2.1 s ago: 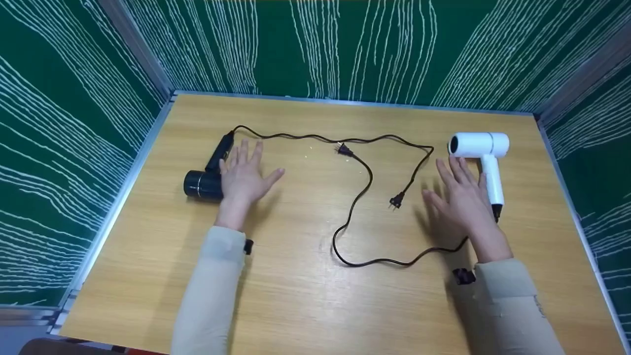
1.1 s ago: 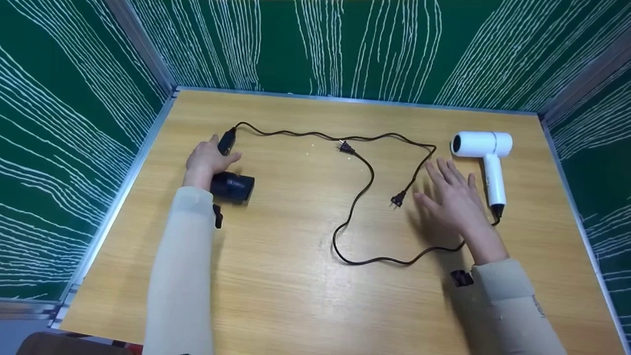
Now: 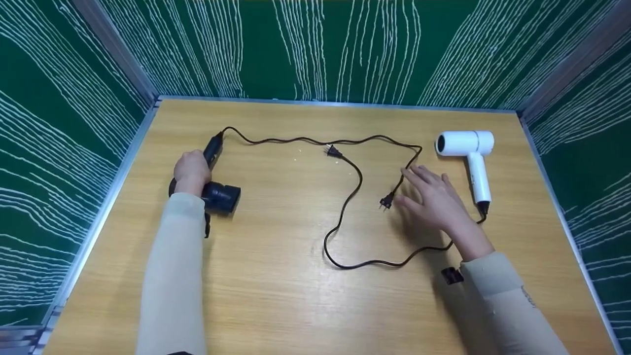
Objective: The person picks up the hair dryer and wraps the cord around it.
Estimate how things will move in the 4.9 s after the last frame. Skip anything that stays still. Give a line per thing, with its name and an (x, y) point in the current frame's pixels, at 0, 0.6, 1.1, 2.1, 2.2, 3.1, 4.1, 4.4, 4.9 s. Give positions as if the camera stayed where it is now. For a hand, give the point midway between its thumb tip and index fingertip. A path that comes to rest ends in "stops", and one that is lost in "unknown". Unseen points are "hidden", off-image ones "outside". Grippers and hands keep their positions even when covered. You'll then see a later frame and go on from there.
black hair dryer with cord: (208, 185) (195, 162) (229, 153) (295, 167) (296, 168) (309, 160) stops
left hand: (218, 167) (229, 138) (270, 131) (337, 150) (339, 151) (320, 146) (299, 144) (304, 147) (309, 155)
right hand: (412, 181) (397, 174) (382, 159) (356, 154) (357, 154) (368, 149) stops

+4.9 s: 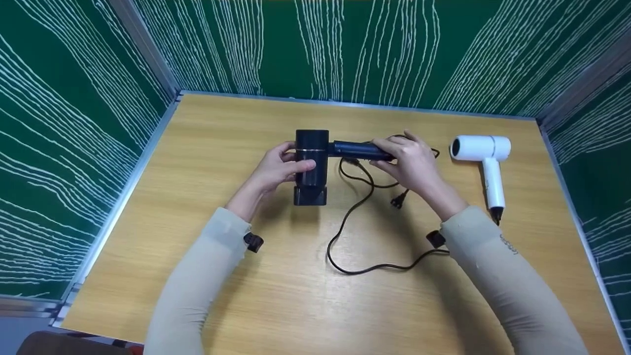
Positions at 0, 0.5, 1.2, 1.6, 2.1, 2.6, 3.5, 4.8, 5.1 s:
black hair dryer with cord: (322, 156) (316, 151) (304, 131) (304, 123) (309, 117) (315, 117) (323, 134) (320, 129) (322, 127)
left hand: (322, 152) (315, 146) (300, 127) (303, 120) (308, 114) (313, 115) (319, 127) stops
right hand: (385, 150) (384, 145) (390, 150) (397, 154) (410, 112) (395, 122) (407, 143) (404, 121) (402, 125)

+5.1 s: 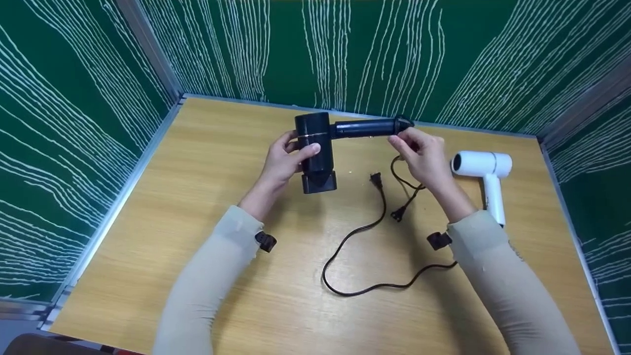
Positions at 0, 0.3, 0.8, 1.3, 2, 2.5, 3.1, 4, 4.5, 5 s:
black hair dryer with cord: (324, 138) (326, 137) (321, 129) (314, 121) (328, 151) (328, 165) (326, 161) (322, 150) (324, 148) (322, 135)
left hand: (324, 135) (325, 134) (319, 128) (310, 120) (323, 144) (326, 155) (325, 153) (320, 145) (323, 143) (320, 132)
right hand: (405, 140) (403, 142) (397, 141) (393, 167) (412, 170) (424, 144) (419, 135) (397, 166) (394, 174) (389, 188)

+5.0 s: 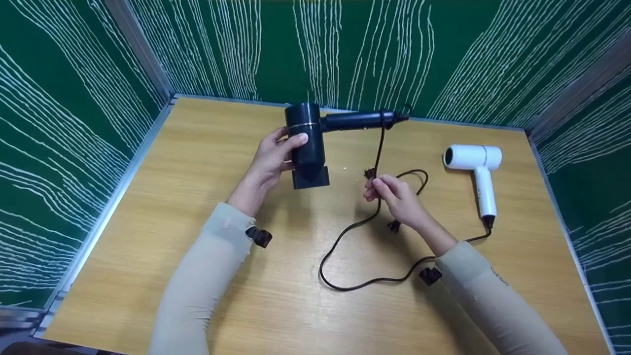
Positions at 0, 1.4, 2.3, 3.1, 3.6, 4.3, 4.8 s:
black hair dryer with cord: (317, 131) (323, 157) (314, 143) (322, 145) (325, 144) (323, 130) (327, 114)
left hand: (314, 128) (319, 149) (313, 139) (320, 140) (322, 140) (320, 127) (324, 113)
right hand: (384, 183) (411, 119) (390, 152) (386, 164) (387, 162) (386, 176) (387, 180)

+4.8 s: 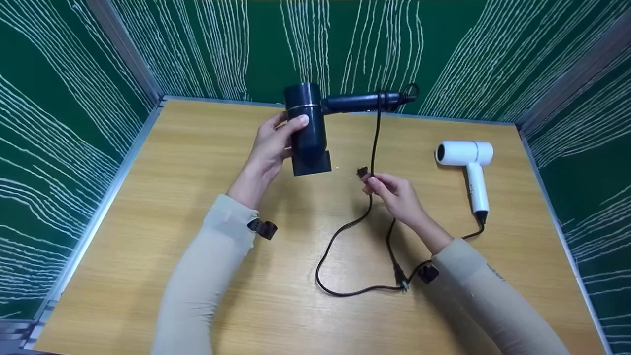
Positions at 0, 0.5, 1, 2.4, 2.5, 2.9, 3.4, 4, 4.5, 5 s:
black hair dryer with cord: (317, 113) (322, 127) (326, 140) (322, 155) (322, 156) (318, 153) (313, 143) (318, 144) (320, 145) (314, 131)
left hand: (314, 113) (318, 124) (323, 137) (321, 148) (321, 148) (318, 146) (312, 138) (315, 140) (317, 141) (310, 129)
right hand: (379, 178) (384, 159) (391, 150) (402, 108) (401, 109) (389, 117) (385, 145) (376, 169) (377, 170) (371, 187)

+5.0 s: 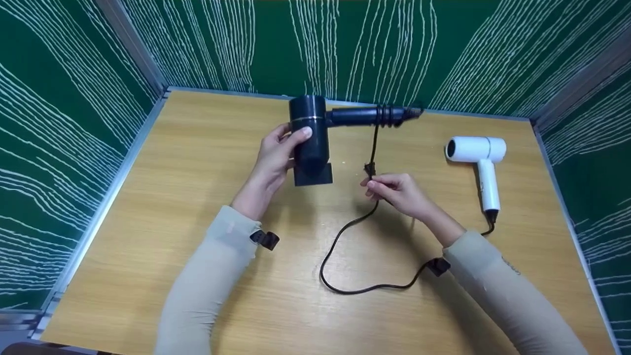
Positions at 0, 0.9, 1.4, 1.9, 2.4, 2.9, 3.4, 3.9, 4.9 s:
black hair dryer with cord: (321, 125) (330, 147) (331, 156) (329, 155) (319, 144) (319, 141) (324, 139) (327, 140) (331, 145)
left hand: (317, 123) (326, 141) (329, 147) (327, 147) (318, 139) (316, 136) (321, 135) (322, 137) (327, 141)

